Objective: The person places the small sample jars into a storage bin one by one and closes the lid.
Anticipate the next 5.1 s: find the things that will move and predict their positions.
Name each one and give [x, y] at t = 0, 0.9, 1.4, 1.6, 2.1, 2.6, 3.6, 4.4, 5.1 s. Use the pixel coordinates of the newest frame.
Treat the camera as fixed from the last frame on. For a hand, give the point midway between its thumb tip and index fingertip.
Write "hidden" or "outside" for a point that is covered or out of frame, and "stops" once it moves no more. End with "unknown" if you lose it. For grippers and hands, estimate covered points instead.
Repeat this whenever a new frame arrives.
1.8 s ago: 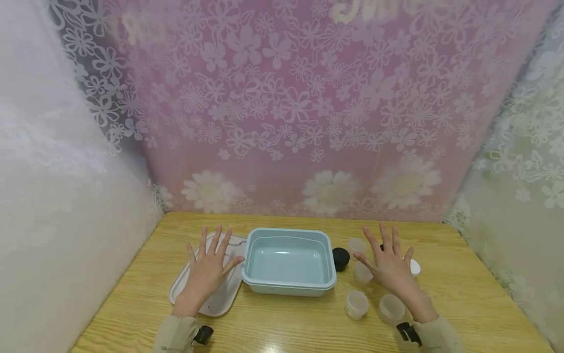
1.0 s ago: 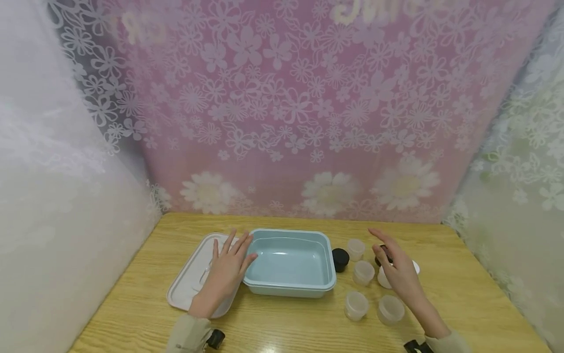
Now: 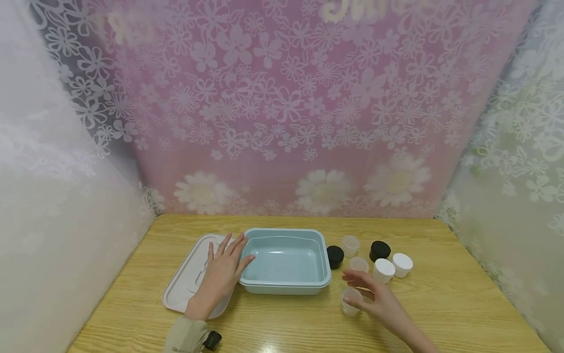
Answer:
translucent sample jar: [351, 301] [352, 285] [345, 263] [335, 255] [302, 249] [275, 256] [257, 271] stops
right hand: [349, 282] [351, 280] [345, 258] [335, 251] [303, 246] [276, 254] [263, 270] [274, 242] [335, 239]

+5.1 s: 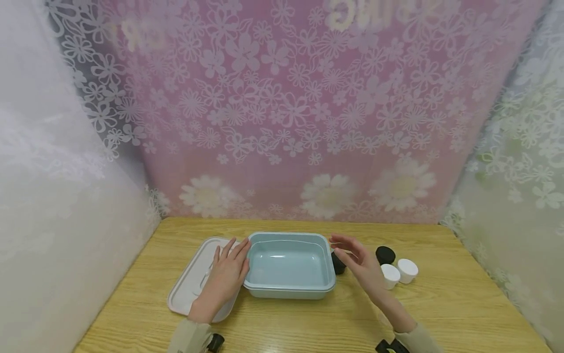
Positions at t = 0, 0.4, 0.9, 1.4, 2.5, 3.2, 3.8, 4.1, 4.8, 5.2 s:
translucent sample jar: [391, 312] [391, 312] [391, 312] [389, 307] [356, 264] [314, 254] [289, 265] [285, 270] [278, 278] [278, 278]
right hand: [340, 243] [377, 259] [397, 296] [394, 299] [359, 258] [317, 251] [291, 263] [287, 270] [278, 273] [290, 249]

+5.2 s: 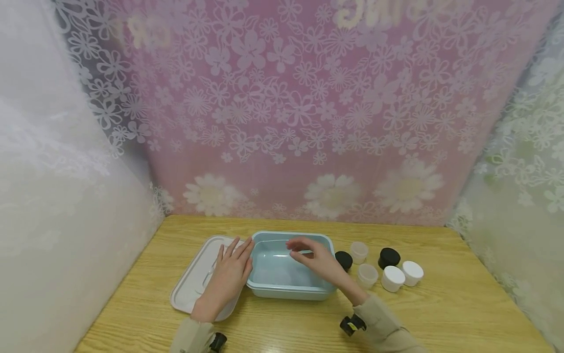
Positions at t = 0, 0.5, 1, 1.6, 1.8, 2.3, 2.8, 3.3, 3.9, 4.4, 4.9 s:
white sample jar: [412, 274] [412, 274] [412, 274] [412, 274] [412, 274] [412, 273] [414, 264] [404, 255] [372, 245] [342, 247] [318, 259]
right hand: [294, 250] [322, 238] [361, 237] [413, 251] [416, 260] [417, 269] [419, 260] [409, 251] [376, 242] [347, 244] [322, 257]

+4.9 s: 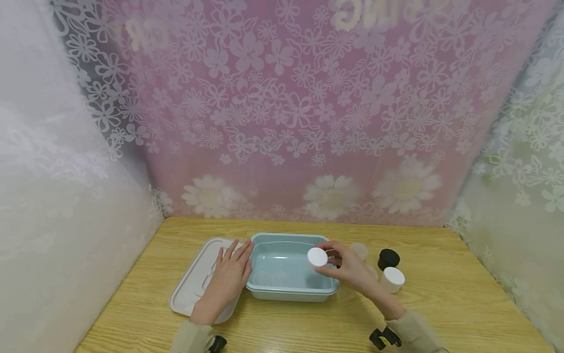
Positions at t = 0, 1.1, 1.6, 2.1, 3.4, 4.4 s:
white sample jar: [317, 260] [300, 281] stops
right hand: [321, 258] [305, 280] [304, 277] [309, 261] [390, 257] [394, 279]

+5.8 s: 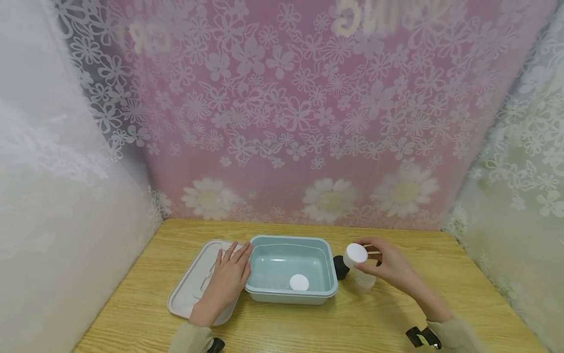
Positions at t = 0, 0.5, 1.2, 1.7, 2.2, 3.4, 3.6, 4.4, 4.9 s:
white sample jar: [355, 256] [328, 259] [319, 268] [316, 278] [319, 283] stops
right hand: [359, 253] [331, 257] [325, 268] [321, 278] [318, 278] [323, 245] [335, 238] [371, 254] [369, 269]

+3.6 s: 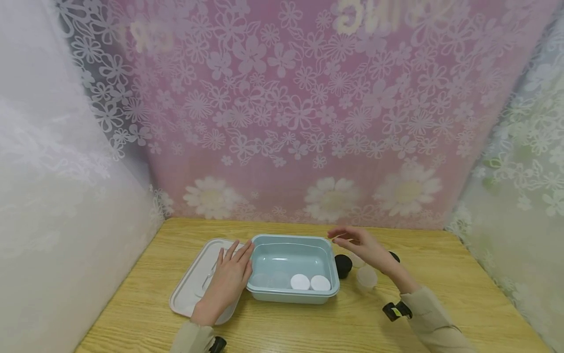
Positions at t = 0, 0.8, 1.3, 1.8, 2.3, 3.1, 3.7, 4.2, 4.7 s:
translucent sample jar: [367, 278] [367, 278] [367, 279] [368, 272] [366, 259] [327, 245] [290, 251] [273, 255] [267, 259]
right hand: [337, 237] [373, 253] [370, 268] [370, 268] [368, 253] [330, 241] [294, 248] [276, 253] [270, 257]

